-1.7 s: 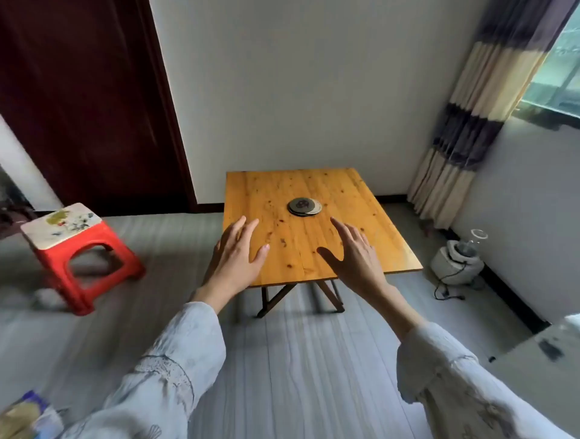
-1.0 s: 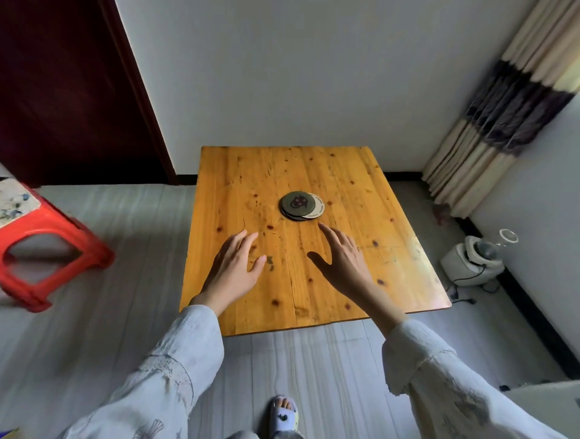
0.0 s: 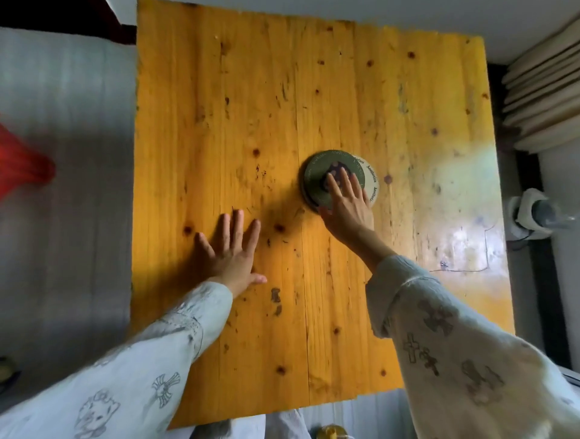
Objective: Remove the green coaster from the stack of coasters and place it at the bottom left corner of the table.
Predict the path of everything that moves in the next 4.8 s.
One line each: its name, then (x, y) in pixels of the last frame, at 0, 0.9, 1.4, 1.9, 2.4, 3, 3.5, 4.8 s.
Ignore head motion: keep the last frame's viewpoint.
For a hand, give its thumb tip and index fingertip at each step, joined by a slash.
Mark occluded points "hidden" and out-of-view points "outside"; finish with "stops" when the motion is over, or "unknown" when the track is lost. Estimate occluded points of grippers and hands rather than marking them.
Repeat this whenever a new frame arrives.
green coaster with dotted teapot: (333, 178) (334, 191) (340, 313) (333, 318) (348, 347) (344, 352) (351, 356) (352, 363)
left hand: (268, 277)/(255, 217) (266, 274)/(257, 217) (299, 335)/(295, 306) (323, 373)/(312, 341) (316, 358)/(323, 314) (325, 386)/(313, 351) (325, 371)/(319, 339) (415, 364)/(412, 342)
right hand: (320, 204)/(332, 169) (335, 224)/(335, 202) (347, 346)/(346, 342) (352, 317)/(341, 286) (385, 360)/(372, 344) (374, 343)/(363, 323) (391, 362)/(378, 342) (491, 389)/(471, 370)

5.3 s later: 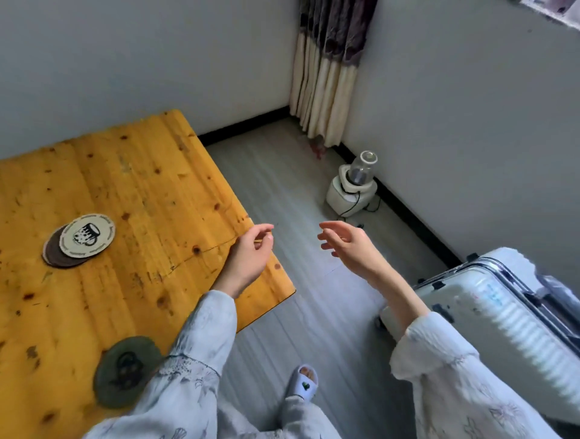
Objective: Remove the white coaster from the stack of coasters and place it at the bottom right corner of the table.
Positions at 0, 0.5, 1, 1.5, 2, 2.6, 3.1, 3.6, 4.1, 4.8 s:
white coaster with mug print: (87, 235) (87, 235) (87, 235) (87, 235) (87, 235) (89, 235) (109, 230) (182, 209) (189, 205) (200, 201)
left hand: (270, 233)/(275, 226) (307, 195)/(306, 192) (287, 147)/(284, 146) (242, 164)/(233, 168) (187, 222)/(171, 231) (191, 237)/(136, 250) (190, 239)/(134, 252) (174, 237)/(136, 247) (188, 216)/(164, 207) (199, 209)/(178, 211)
right hand: (325, 231)/(317, 228) (365, 172)/(356, 173) (318, 112)/(310, 116) (246, 107)/(237, 114) (169, 177)/(163, 185) (119, 232)/(86, 237) (133, 218)/(126, 226) (199, 189)/(190, 198) (193, 185)/(193, 188) (192, 181)/(198, 188)

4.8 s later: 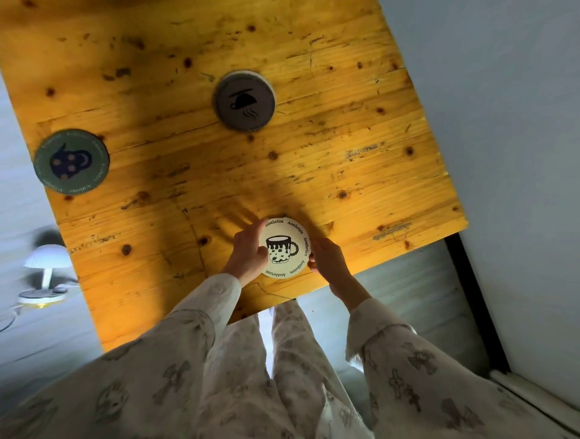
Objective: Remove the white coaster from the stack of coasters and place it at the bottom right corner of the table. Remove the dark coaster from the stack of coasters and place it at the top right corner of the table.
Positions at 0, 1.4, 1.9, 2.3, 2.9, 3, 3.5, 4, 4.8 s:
white coaster with mug print: (282, 248) (295, 265) stops
dark brown coaster with cup print: (245, 101) (245, 101) (245, 101) (245, 101) (244, 100) (244, 100) (242, 93) (315, 130) (336, 117)
left hand: (259, 249)/(266, 219) (267, 274)/(275, 247) (271, 272)/(272, 244) (249, 248)/(243, 222) (252, 139)/(241, 100) (258, 137)/(243, 100) (240, 123)/(240, 113) (284, 153)/(309, 139) (307, 125)/(312, 106)
right hand: (312, 242)/(304, 248) (327, 255)/(317, 260) (329, 255)/(321, 263) (330, 237)/(321, 244) (280, 160)/(294, 121) (281, 162)/(294, 124) (286, 167)/(295, 122) (348, 146)/(347, 127) (349, 142)/(355, 120)

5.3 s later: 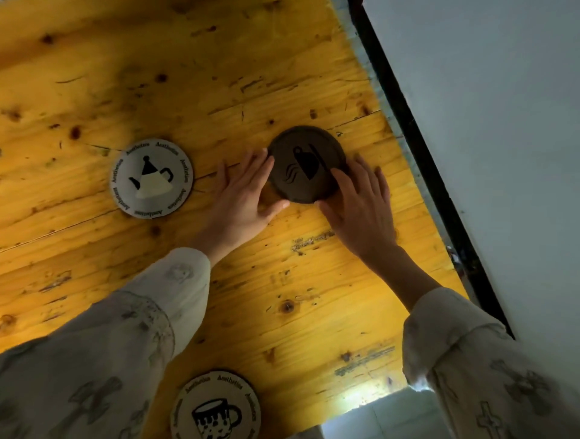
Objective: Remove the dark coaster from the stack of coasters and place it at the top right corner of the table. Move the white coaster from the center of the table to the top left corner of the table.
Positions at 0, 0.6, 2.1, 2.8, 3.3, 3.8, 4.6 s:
dark brown coaster with cup print: (306, 164) (347, 128) stops
left hand: (288, 202)/(269, 154) (326, 159)/(313, 116) outside/(17, 404) outside outside outside outside
right hand: (319, 200)/(336, 171) (357, 164)/(381, 137) (88, 418)/(92, 359) outside outside outside outside

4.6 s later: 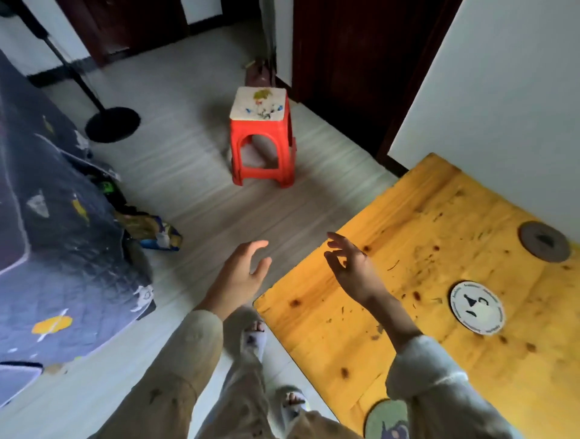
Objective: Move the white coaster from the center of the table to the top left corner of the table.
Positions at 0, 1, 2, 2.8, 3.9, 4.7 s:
gray-white coaster with teapot print: (477, 308) (478, 307) (432, 272) (384, 246) (384, 225) (382, 224)
left hand: (269, 257)/(267, 240) (371, 270)/(395, 237) (373, 262)/(390, 236) (362, 241)/(375, 219) (364, 217)/(376, 198) (364, 220)/(373, 201)
right hand: (327, 252)/(328, 232) (462, 294)/(484, 289) (458, 272)/(456, 268) (401, 247)/(409, 251) (399, 229)/(403, 234) (395, 229)/(402, 233)

